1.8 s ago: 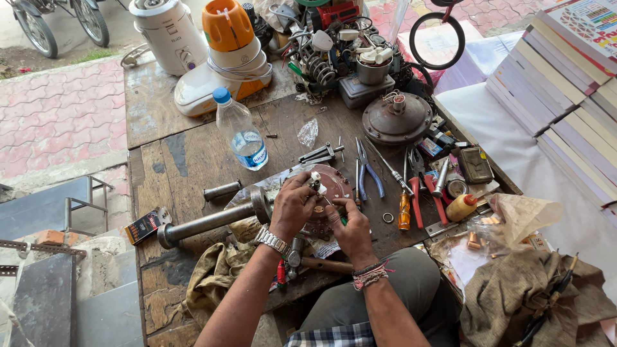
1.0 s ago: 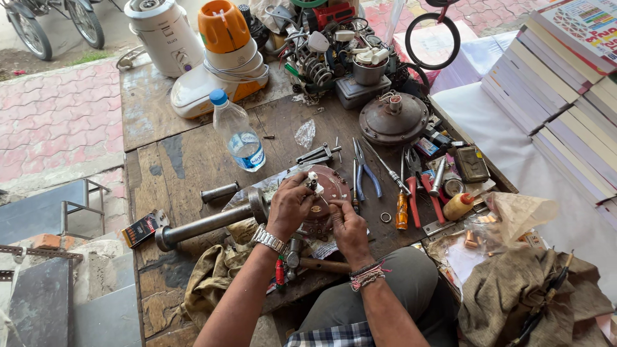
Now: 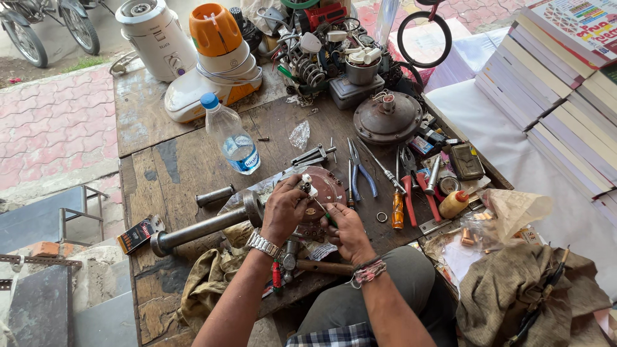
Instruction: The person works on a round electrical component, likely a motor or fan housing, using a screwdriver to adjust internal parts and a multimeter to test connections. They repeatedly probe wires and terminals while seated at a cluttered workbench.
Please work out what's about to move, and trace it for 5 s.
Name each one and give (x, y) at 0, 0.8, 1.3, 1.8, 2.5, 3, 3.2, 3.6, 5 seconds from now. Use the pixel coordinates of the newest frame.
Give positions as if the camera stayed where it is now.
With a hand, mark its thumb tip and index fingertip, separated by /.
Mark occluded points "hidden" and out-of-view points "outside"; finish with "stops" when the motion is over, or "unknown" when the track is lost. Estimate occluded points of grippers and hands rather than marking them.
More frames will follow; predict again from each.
green-handled screwdriver: (326, 214) (346, 220) (328, 224) (325, 225) (329, 219) (347, 217) (347, 217) (347, 216) (339, 211)
left hand: (306, 201)/(305, 196) (299, 205)/(299, 209) (299, 209)/(300, 214) (307, 220)/(305, 213) (308, 215)/(309, 210) (309, 210)/(306, 205) (310, 207)/(306, 205) (311, 202)/(308, 200) (312, 198)/(309, 195)
right hand: (328, 203)/(322, 208) (330, 215)/(333, 213) (315, 220)/(315, 207) (312, 221)/(318, 218) (318, 216)/(323, 213) (332, 211)/(335, 211) (333, 211)/(335, 211) (333, 211)/(335, 212) (334, 213)/(340, 206)

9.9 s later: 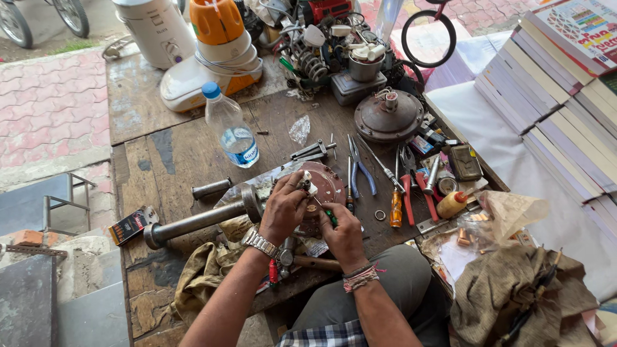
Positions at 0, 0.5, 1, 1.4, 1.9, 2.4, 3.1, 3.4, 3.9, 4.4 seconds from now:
green-handled screwdriver: (328, 213) (324, 214) (327, 218) (385, 195) stops
long red-handled tester screwdriver: (273, 268) (273, 268) (273, 268) (273, 268) (272, 250) (273, 240) (344, 254) (347, 258) (309, 203) (265, 186)
black test lead with metal probe: (551, 270) (551, 270) (551, 270) (551, 270) (551, 270) (551, 270) (551, 270) (551, 270) (551, 270) (542, 331)
left hand: (306, 200)/(306, 194) (305, 200)/(305, 195) (306, 202)/(305, 197) (291, 217)/(288, 210) (282, 264)/(264, 247) (282, 256)/(275, 246) (367, 286)/(362, 276) (369, 287)/(363, 277) (322, 223)/(320, 217) (273, 199)/(270, 195)
right hand: (321, 213)/(326, 204) (320, 213)/(323, 207) (326, 208)/(319, 208) (380, 211)/(381, 201) (365, 217)/(368, 206) (360, 212)/(361, 204) (364, 215)/(364, 208) (364, 218)/(364, 213) (365, 217)/(364, 210) outside

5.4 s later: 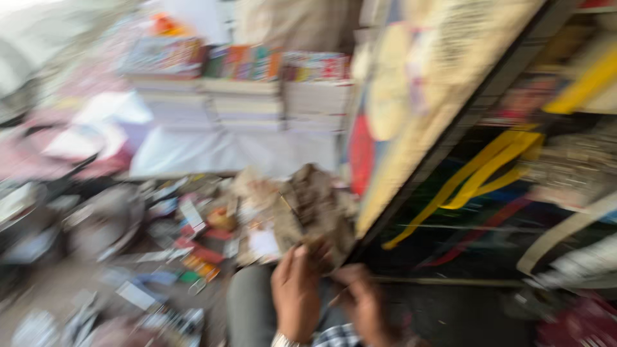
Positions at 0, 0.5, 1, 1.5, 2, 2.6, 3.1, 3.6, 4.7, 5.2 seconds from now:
black test lead with metal probe: hidden hidden hidden (202, 323) outside (143, 338) (135, 343) outside stops
left hand: (299, 255)/(311, 246) (273, 256)/(275, 254) (232, 307)/(236, 302) (242, 324)/(243, 309) outside outside outside outside outside outside
right hand: (340, 280)/(334, 269) outside (479, 217)/(504, 200) (221, 319)/(215, 313) (159, 335)/(155, 323) (163, 330)/(171, 316) (154, 337)/(161, 327) (147, 339)/(157, 330) stops

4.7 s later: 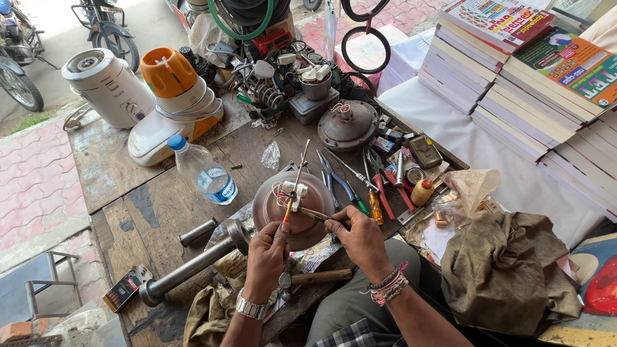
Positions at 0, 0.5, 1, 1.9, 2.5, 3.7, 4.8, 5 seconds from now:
black test lead with metal probe: (323, 217) (323, 217) (323, 217) (323, 219) (322, 219) (321, 222) (370, 215) (367, 219)
right hand: (328, 221)/(333, 222) (328, 222)/(333, 221) (329, 222)/(333, 221) (329, 224)/(332, 224) (326, 224)/(330, 225) (325, 228)/(329, 228) (365, 217)/(360, 218) (368, 215)/(360, 217)

